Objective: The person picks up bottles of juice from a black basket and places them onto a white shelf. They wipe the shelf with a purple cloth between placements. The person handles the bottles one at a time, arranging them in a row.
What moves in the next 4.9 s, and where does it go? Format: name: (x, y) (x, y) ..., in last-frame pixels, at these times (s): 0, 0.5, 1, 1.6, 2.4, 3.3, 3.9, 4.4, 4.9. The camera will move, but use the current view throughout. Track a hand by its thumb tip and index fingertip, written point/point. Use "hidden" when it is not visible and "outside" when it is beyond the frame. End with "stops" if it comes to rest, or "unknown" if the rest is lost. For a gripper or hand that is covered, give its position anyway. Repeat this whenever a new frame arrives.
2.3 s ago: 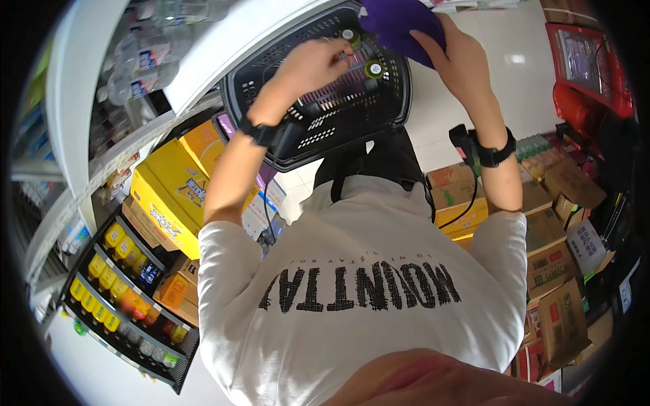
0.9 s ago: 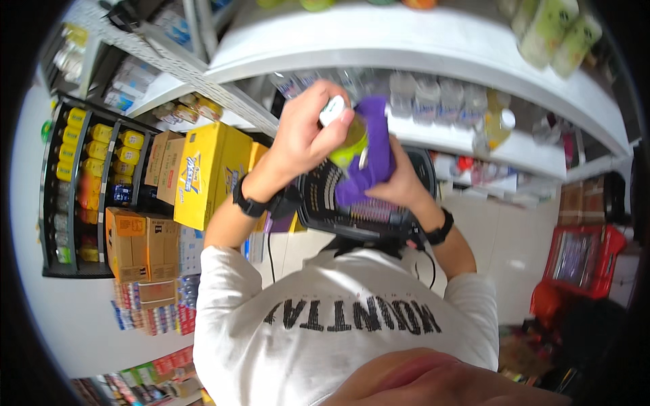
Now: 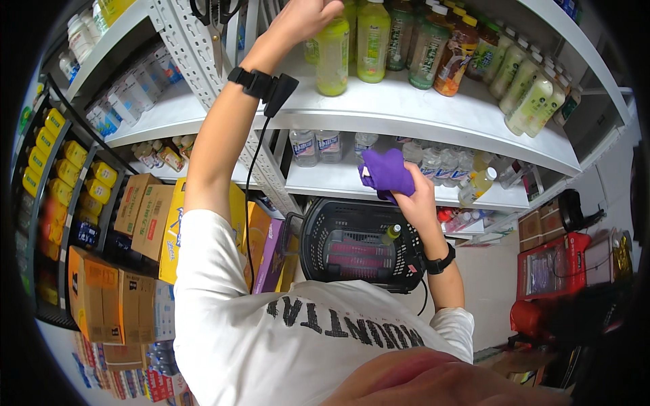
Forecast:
purple cloth: (386, 173) (408, 183) (426, 228) (447, 268) (398, 193) (384, 184) (452, 165) (472, 104) (480, 108)
yellow-green juice bottle: (332, 56) (343, 44) hidden hidden hidden (344, 40) stops
yellow-green juice bottle: (391, 234) (391, 234) (391, 234) (392, 233) (399, 174) (316, 54) (311, 39) (344, 44) (344, 44)
pale green drink bottle: (546, 110) (546, 110) (546, 110) (546, 110) (546, 110) (546, 110) (546, 110) (546, 110) (537, 119)
left hand: (334, 0)/outside outside (350, 105)/(350, 100) (393, 237)/(390, 227) (403, 157)/(395, 145) (312, 7)/outside (305, 2)/outside (341, 11)/outside (416, 104)/(405, 107)
right hand: (389, 187)/(397, 165) (410, 197)/(419, 176) (426, 232)/(429, 219) (446, 274)/(450, 263) (384, 219)/(389, 168) (386, 197)/(392, 175) (462, 180)/(467, 151) (465, 122)/(470, 100) (545, 73)/(550, 66)

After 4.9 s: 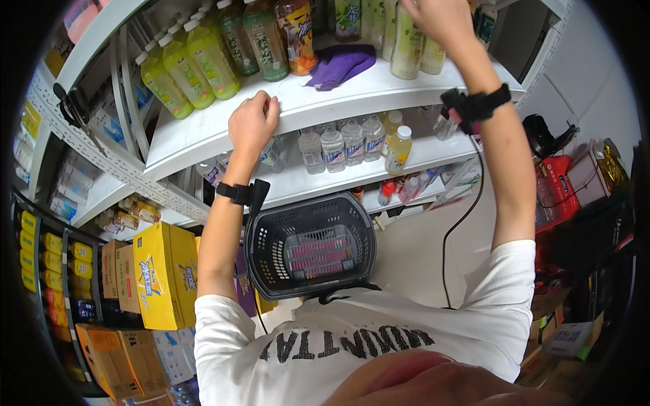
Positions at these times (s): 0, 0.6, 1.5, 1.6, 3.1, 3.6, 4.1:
pale green drink bottle: (408, 43) (411, 39) (296, 212) (290, 215) (302, 241) (327, 235) (322, 232)
pale green drink bottle: (434, 51) (438, 44) (330, 230) (328, 233) hidden hidden hidden
left hand: (274, 100)/(266, 107) (272, 102)/(267, 108) (286, 241)/(267, 212) (281, 243)/(263, 216) (301, 247)/(289, 232) (291, 243)/(289, 237) (287, 248)/(289, 246)
right hand: outside outside (291, 219)/(294, 199) (293, 222)/(294, 205) (293, 238)/(284, 226) (324, 234)/(323, 227) (319, 228)/(319, 222)

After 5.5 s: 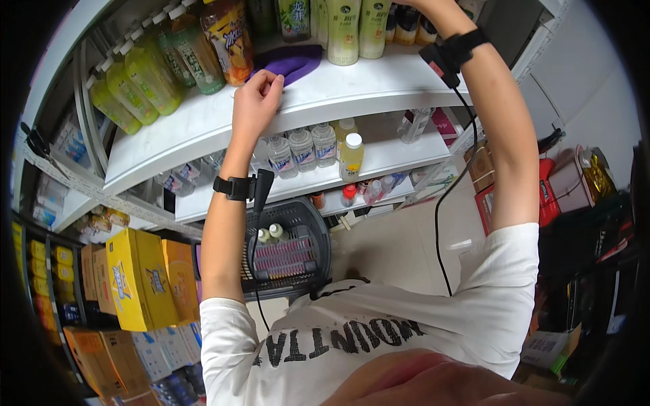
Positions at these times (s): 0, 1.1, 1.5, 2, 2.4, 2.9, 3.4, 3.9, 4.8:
pale green drink bottle: (343, 30) (293, 116) (243, 223) (228, 274) (232, 280) (236, 278) (242, 274) (240, 259) (244, 240)
pale green drink bottle: (373, 26) (344, 127) (284, 246) (300, 243) (302, 235) (303, 229) (296, 227) hidden hidden
left hand: (282, 78)/(277, 84) (311, 119)/(290, 69) (242, 250)/(227, 221) (231, 282)/(213, 259) (237, 285)/(218, 265) (241, 284)/(223, 263) (243, 282)/(229, 261) (247, 270)/(232, 252) (224, 288)/(219, 279)
right hand: outside (271, 42)/(291, 17) (244, 225)/(245, 209) (289, 239)/(291, 233) (292, 234)/(290, 227) (297, 229)/(296, 222) (288, 226)/(286, 219) (235, 258)/(228, 249) (244, 233)/(244, 228)

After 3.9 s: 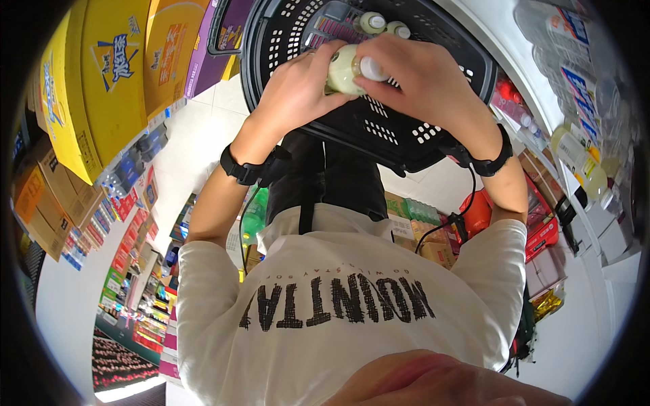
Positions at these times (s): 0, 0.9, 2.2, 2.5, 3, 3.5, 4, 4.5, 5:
pale green drink bottle: (351, 69) (336, 2) stops
pale green drink bottle: hidden hidden hidden hidden hidden hidden (405, 155) (216, 148) (227, 130)
pale green drink bottle: hidden hidden hidden hidden hidden hidden (437, 227) (353, 75) (315, 27)
left hand: (345, 91)/(340, 42) (272, 94)/(269, 71) unknown
right hand: (359, 78)/(359, 51) outside unknown

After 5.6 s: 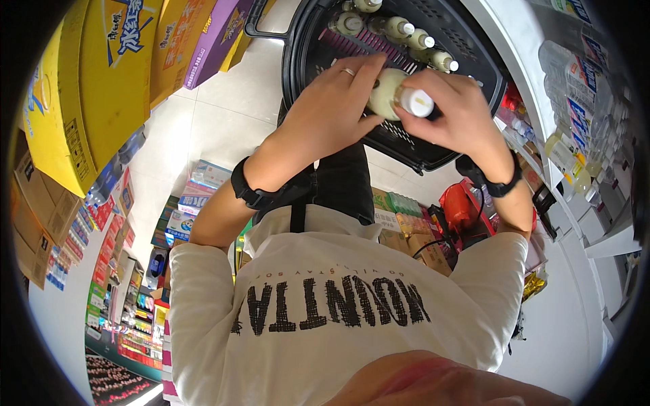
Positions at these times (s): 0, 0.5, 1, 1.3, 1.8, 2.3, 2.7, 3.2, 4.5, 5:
pale green drink bottle: (394, 95) (373, 33) stops
orange drink bottle with dark label: hidden hidden hidden hidden hidden hidden hidden hidden (330, 140) (344, 134)
orange drink bottle with dark label: hidden hidden hidden hidden hidden hidden hidden (631, 247) (401, 71) (390, 48)
left hand: (378, 112)/(387, 56) (332, 106)/(332, 63) (331, 110)/(334, 71) (398, 131)/(418, 99) unknown
right hand: (400, 109)/(408, 89) (372, 37)/(380, 25) (379, 45)/(384, 24) (454, 102)/(462, 77) (605, 288)/(616, 285) unknown

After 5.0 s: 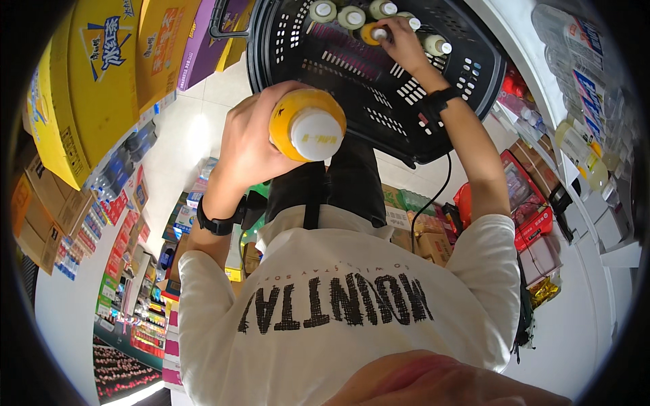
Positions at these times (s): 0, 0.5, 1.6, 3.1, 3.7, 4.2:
orange drink bottle with dark label: (307, 125) (390, 128) (397, 46) stops
left hand: (314, 140)/(300, 86) (371, 140)/(382, 87) (324, 113)/(331, 69) unknown
right hand: (380, 36)/(379, 24) (404, 169)/(411, 131) (411, 67)/(412, 43) unknown

